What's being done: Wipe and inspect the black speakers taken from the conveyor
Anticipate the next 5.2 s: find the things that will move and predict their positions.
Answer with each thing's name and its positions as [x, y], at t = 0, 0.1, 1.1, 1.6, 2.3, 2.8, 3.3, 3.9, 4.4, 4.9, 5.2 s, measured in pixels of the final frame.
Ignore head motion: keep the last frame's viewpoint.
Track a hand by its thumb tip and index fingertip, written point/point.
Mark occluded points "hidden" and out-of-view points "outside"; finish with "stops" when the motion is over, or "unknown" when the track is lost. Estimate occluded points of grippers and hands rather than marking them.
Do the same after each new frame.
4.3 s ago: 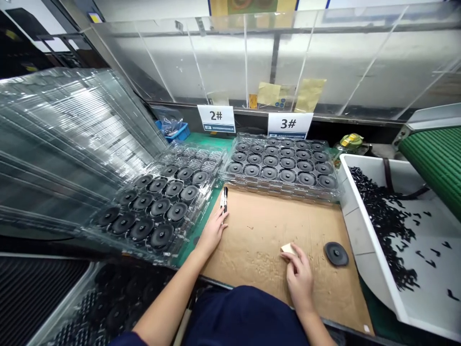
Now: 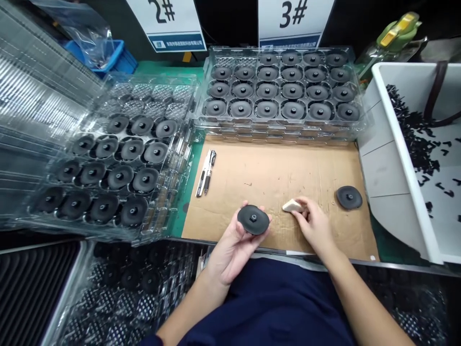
black oval speaker: [253, 219] [254, 217] [268, 210] [286, 230] [275, 213] [270, 203] [265, 199] [267, 209] [268, 217] [275, 223] [269, 215]
white wedge sponge: [292, 206] [289, 209] [269, 182] [288, 199] [296, 180] [301, 199] [263, 186] [274, 188] [274, 194] [273, 200] [278, 193]
left hand: [242, 221]/[247, 204] [242, 219]/[247, 202] [272, 217]/[268, 192] [286, 228]/[283, 212] [264, 219]/[267, 193] [255, 204]/[264, 187] [266, 214]/[263, 191] unknown
right hand: [294, 211]/[293, 201] [292, 214]/[290, 203] [279, 213]/[264, 205] [289, 215]/[271, 216] [293, 191]/[284, 184] [297, 207]/[291, 196] [275, 210]/[258, 200] [282, 209]/[266, 207] [285, 225]/[278, 223] [286, 218]/[270, 214] [286, 203]/[274, 198]

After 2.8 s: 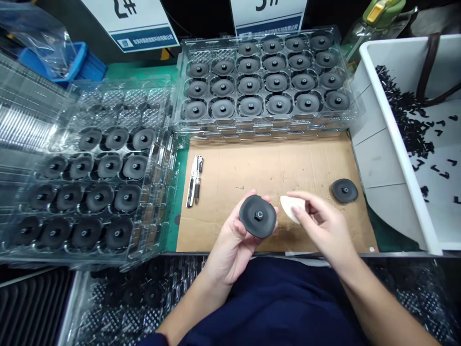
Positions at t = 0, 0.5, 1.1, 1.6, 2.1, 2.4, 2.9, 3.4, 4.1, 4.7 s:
black oval speaker: [258, 216] [251, 213] [255, 225] [258, 234] [264, 239] [258, 229] [249, 226] [254, 225] [243, 222] [249, 234]
white wedge sponge: [292, 207] [238, 212] [251, 215] [252, 218] [253, 221] [262, 209] [288, 208] [263, 219] [242, 244] [241, 220]
left hand: [242, 219]/[254, 195] [254, 230]/[252, 200] unknown
right hand: [290, 212]/[283, 201] [262, 227]/[242, 219] [269, 227]/[253, 224] [280, 230]/[272, 228] [276, 234]/[259, 231] [276, 214]/[262, 211] [288, 212]/[281, 200] [273, 222]/[261, 218] [245, 243]/[229, 242] [264, 235]/[245, 228]

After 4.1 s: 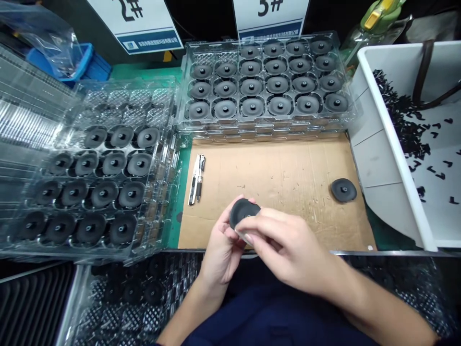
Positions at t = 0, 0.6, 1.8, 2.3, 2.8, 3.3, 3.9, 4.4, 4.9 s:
black oval speaker: [244, 216] [251, 227] [253, 210] [253, 213] [260, 219] [263, 226] [262, 235] [261, 221] [260, 220]
white wedge sponge: [243, 235] [244, 211] [285, 217] [247, 233] [272, 210] [260, 202] [307, 201] [262, 200] [297, 196]
left hand: [247, 220]/[244, 198] [248, 219]/[257, 198] [249, 220]/[247, 192] [253, 224]/[250, 198] [257, 224]/[253, 196] [256, 227]/[262, 206] [249, 242]/[264, 208] [253, 230]/[257, 202] [253, 227]/[258, 197]
right hand: [247, 233]/[231, 232] [265, 225]/[247, 218] [286, 213]/[278, 204] [259, 238]/[241, 227] [283, 218]/[268, 208] [273, 207]/[255, 204] [307, 209]/[299, 194] [282, 209]/[266, 200] [297, 206]/[290, 188]

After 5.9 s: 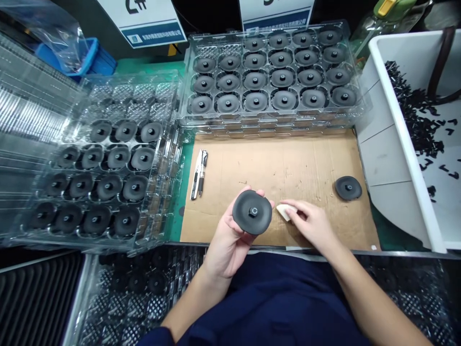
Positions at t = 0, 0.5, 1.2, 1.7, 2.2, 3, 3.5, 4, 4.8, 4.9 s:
black oval speaker: [252, 212] [250, 213] [247, 211] [251, 217] [264, 234] [262, 230] [256, 225] [250, 221] [237, 221] [237, 219]
white wedge sponge: [285, 210] [251, 234] [261, 198] [294, 210] [313, 204] [276, 208] [237, 229] [277, 188] [232, 213] [235, 211]
left hand: [243, 217]/[248, 191] [258, 217]/[249, 188] [232, 215]/[239, 190] [235, 224]/[251, 194] [266, 241]/[265, 205] [247, 237]/[263, 203] [258, 227]/[267, 216] [236, 223]/[250, 198] [241, 214]/[240, 192] [243, 212]/[244, 190]
right hand: [292, 208]/[284, 203] [254, 235]/[236, 228] [273, 208]/[258, 198] [297, 211]/[292, 195] [308, 214]/[306, 190] [283, 207]/[274, 202] [267, 222]/[245, 221] [278, 194]/[266, 189] [237, 220]/[223, 214] [243, 220]/[226, 206]

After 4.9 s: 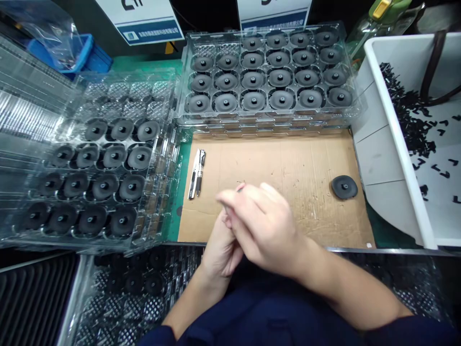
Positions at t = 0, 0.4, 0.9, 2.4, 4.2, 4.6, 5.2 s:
black oval speaker: [235, 218] [235, 210] [227, 211] [248, 219] [44, 129] stops
white wedge sponge: [233, 210] [246, 201] [269, 206] [268, 207] [268, 207] [268, 207] [263, 211]
left hand: [242, 211]/[242, 189] [221, 217]/[233, 190] [205, 208]/[231, 186] [253, 252]/[234, 186] [48, 176]/[61, 180] [91, 248]/[98, 225] [186, 266]/[204, 255]
right hand: [241, 218]/[224, 205] [265, 205]/[246, 200] [276, 204]/[266, 198] [280, 221]/[277, 214] unknown

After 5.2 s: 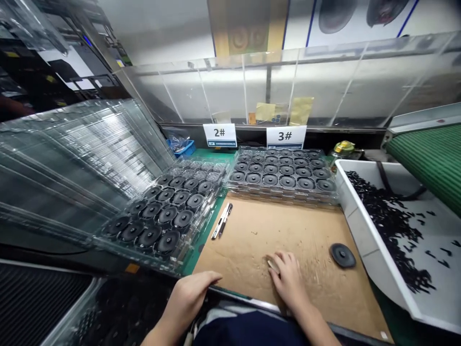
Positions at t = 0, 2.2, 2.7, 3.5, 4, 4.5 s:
white wedge sponge: [273, 266] hidden [297, 267] [297, 267] [299, 264] [289, 258]
black oval speaker: hidden hidden hidden [258, 275] [250, 251] [263, 237]

